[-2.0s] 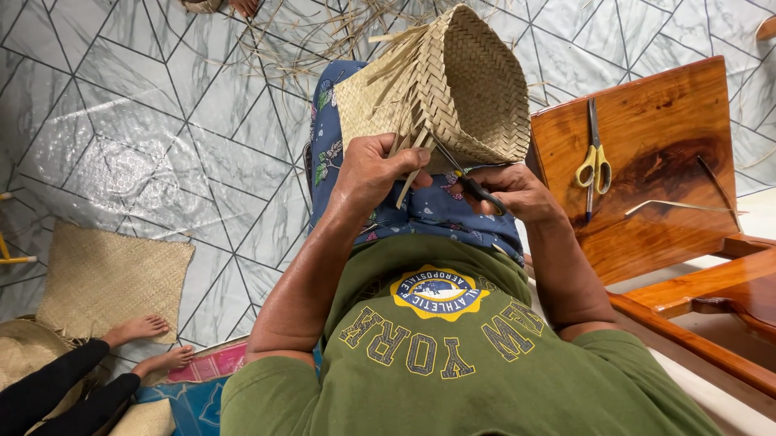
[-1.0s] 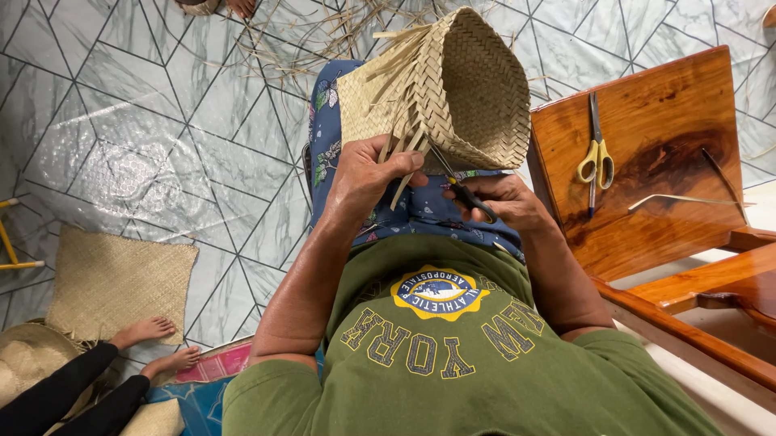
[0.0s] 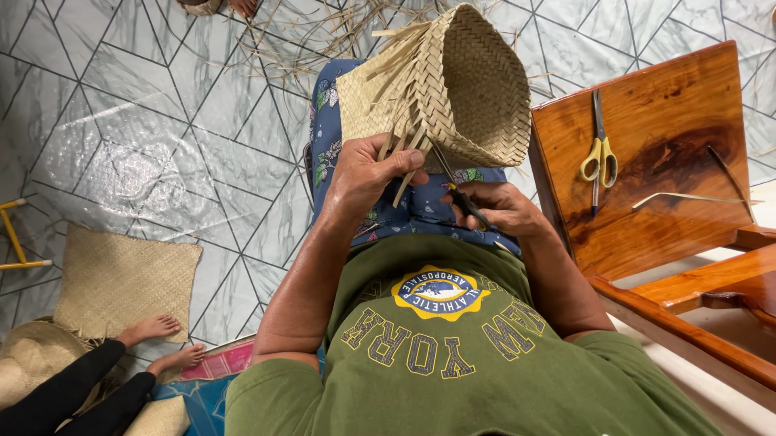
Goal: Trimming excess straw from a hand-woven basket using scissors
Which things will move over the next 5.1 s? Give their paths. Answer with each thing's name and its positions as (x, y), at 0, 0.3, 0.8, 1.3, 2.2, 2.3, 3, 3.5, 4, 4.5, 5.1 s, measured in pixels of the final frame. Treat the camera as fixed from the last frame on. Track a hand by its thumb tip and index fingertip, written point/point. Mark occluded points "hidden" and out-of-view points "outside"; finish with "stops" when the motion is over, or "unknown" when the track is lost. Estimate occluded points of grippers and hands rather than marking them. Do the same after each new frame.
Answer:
woven straw basket: (441, 90) (440, 92) (441, 95) (440, 87) (421, 91) (413, 93) (416, 111) (408, 108) (402, 91) (408, 87) (418, 84)
black-handled scissors: (453, 189) (450, 182) (450, 183) (484, 208) (522, 127) (511, 130) (527, 97) (525, 83) (527, 86) (566, 98) (462, 194)
left hand: (422, 159)/(419, 166) (425, 159)/(424, 167) (427, 161)/(423, 164) (414, 156)/(413, 160) (392, 249)/(390, 252) (407, 273)/(408, 267) (322, 92)/(329, 90) (434, 186)/(356, 139) (379, 153)/(399, 178) (407, 159)/(400, 156) (423, 155)/(420, 153)
right hand: (466, 223)/(450, 207) (461, 220)/(449, 203) (460, 220)/(452, 206) (493, 242)/(482, 221) (489, 174)/(494, 122) (478, 178)/(486, 125) (513, 147)/(500, 96) (504, 129)/(503, 91) (508, 134)/(499, 95) (535, 145)/(535, 93) (480, 235)/(463, 218)

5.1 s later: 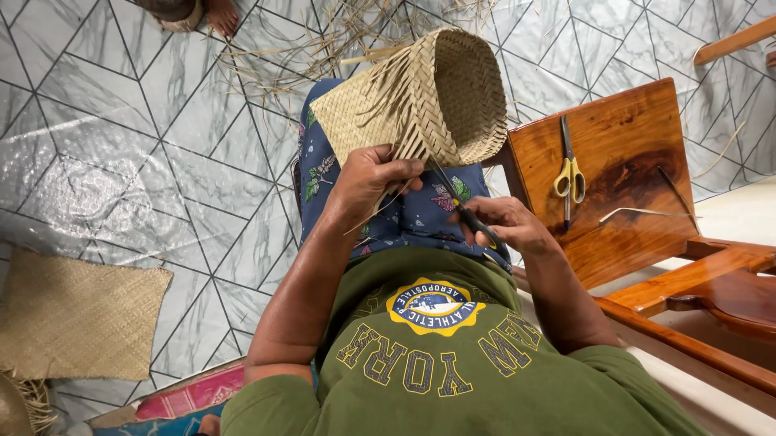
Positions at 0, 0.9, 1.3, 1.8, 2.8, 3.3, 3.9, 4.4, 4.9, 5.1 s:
woven straw basket: (416, 101) (421, 101) (421, 106) (421, 108) (425, 109) (425, 112) (427, 108) (434, 98) (403, 98) (420, 99)
black-handled scissors: (457, 203) (440, 185) (437, 182) (435, 183) (433, 183) (432, 185) (447, 201) (515, 127) (474, 104) (477, 106)
left hand: (421, 167)/(416, 166) (426, 168)/(417, 165) (420, 173)/(413, 167) (417, 173)/(414, 167) (422, 174)/(415, 170) (421, 184)/(411, 178) (417, 175)/(408, 174) (409, 153)/(400, 151) (420, 158)/(416, 157) (396, 80)/(401, 123)
right hand: (477, 242)/(458, 227) (453, 222)/(435, 207) (454, 219)/(436, 206) (451, 218)/(435, 206) (444, 222)/(425, 204) (441, 221)/(430, 213) (454, 228)/(451, 214) (495, 162)/(484, 137) (451, 154)/(449, 119) (456, 156)/(449, 125)

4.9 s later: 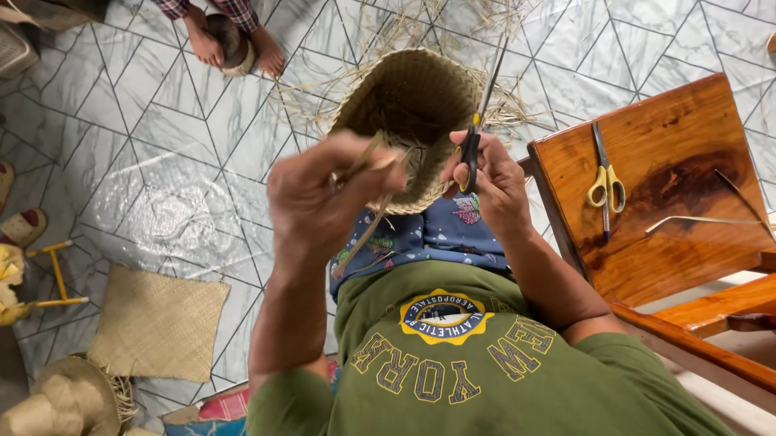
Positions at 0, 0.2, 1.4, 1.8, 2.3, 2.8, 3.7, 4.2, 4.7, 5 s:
woven straw basket: (410, 121) (423, 121) (413, 69) (411, 86) (415, 120) (428, 119) (433, 128) (439, 125) (442, 120) (439, 117)
black-handled scissors: (477, 121) (477, 123) (482, 31) (479, 46) (486, 89) (576, 100) (455, 196) (452, 190) (452, 187) (457, 182)
left hand: (403, 176)/(399, 175) (399, 106)/(406, 143) (388, 113)/(378, 98) (423, 144)/(399, 135) (432, 166)/(432, 172) (444, 164)/(441, 165) (442, 183)/(436, 185) (451, 182)/(442, 185) (452, 186)/(440, 186) (455, 183)/(449, 178)
right hand: (456, 170)/(456, 137) (459, 171)/(454, 142) (478, 46)/(469, 58) (482, 78)/(469, 76) (504, 126)/(477, 117) (560, 138)/(542, 122) (473, 232)/(449, 219) (469, 225)/(451, 212) (464, 223)/(451, 221) (468, 217)/(454, 213)

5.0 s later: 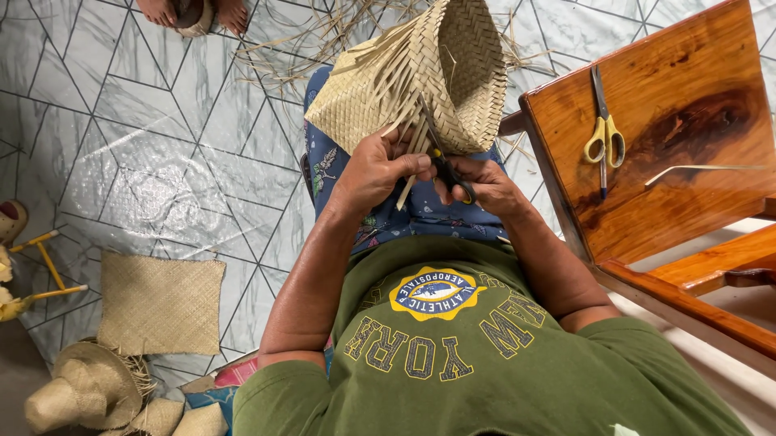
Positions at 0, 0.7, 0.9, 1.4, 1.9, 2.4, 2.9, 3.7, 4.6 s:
woven straw basket: (412, 80) (414, 81) (413, 82) (416, 79) (438, 73) (423, 92) (415, 88) stops
black-handled scissors: (438, 154) (436, 158) (434, 159) (437, 157) (433, 192) (427, 166) (428, 170) stops
left hand: (435, 156)/(428, 150) (423, 146)/(420, 151) (422, 146)/(419, 151) (428, 165)/(422, 167) (502, 109)/(468, 127) (416, 127)/(377, 134) (404, 133)/(400, 138) stops
right hand: (451, 193)/(436, 188) (451, 197)/(434, 188) (449, 197)/(434, 189) (446, 196)/(433, 184) (433, 205)/(416, 194) (438, 203)/(421, 190) (438, 209)/(417, 190) (444, 207)/(428, 192) (442, 212)/(427, 197)

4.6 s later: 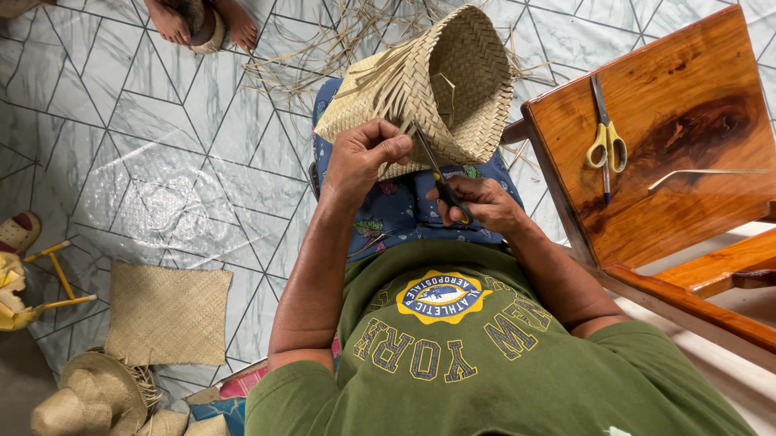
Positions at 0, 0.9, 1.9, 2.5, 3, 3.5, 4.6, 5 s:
woven straw basket: (422, 92) (421, 92) (420, 95) (420, 100) (406, 62) (404, 69) (423, 118) (422, 179)
black-handled scissors: (438, 177) (437, 179) (447, 179) (442, 169) (454, 139) (470, 103) (539, 151) (522, 249)
left hand: (412, 137)/(408, 144) (409, 137)/(404, 143) (413, 141)/(409, 146) (414, 146)/(410, 151) (416, 139)/(410, 147) (299, 111)/(304, 109) (407, 126)/(399, 118) (413, 187)/(406, 185)
right hand: (448, 215)/(433, 201) (446, 215)/(438, 203) (462, 220)/(443, 208) (456, 208)/(441, 199) (493, 68)/(493, 14) (427, 128)/(450, 87) (493, 164)/(500, 136) (506, 236)/(488, 231)

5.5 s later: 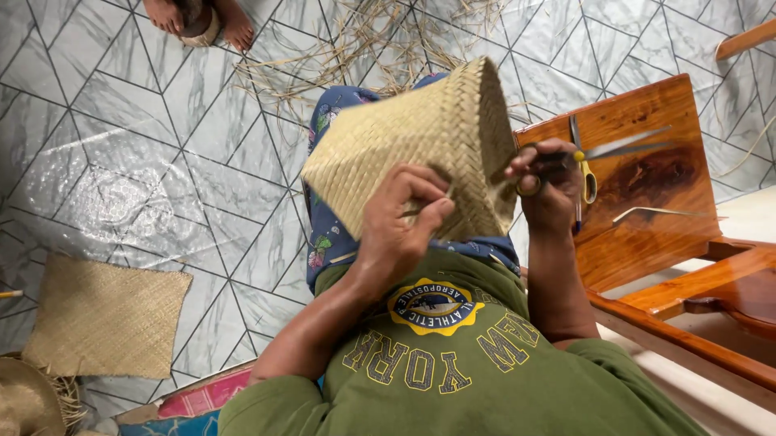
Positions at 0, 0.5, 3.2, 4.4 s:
woven straw basket: (418, 151) (425, 135) (407, 117) (402, 159)
black-handled scissors: (578, 156) (548, 141) hidden hidden
left hand: (447, 196)/(439, 196) (461, 198)/(447, 194) outside (389, 192)/(389, 194)
right hand: (522, 180)/(542, 147) (501, 149)/(525, 130) (408, 14)/outside unknown

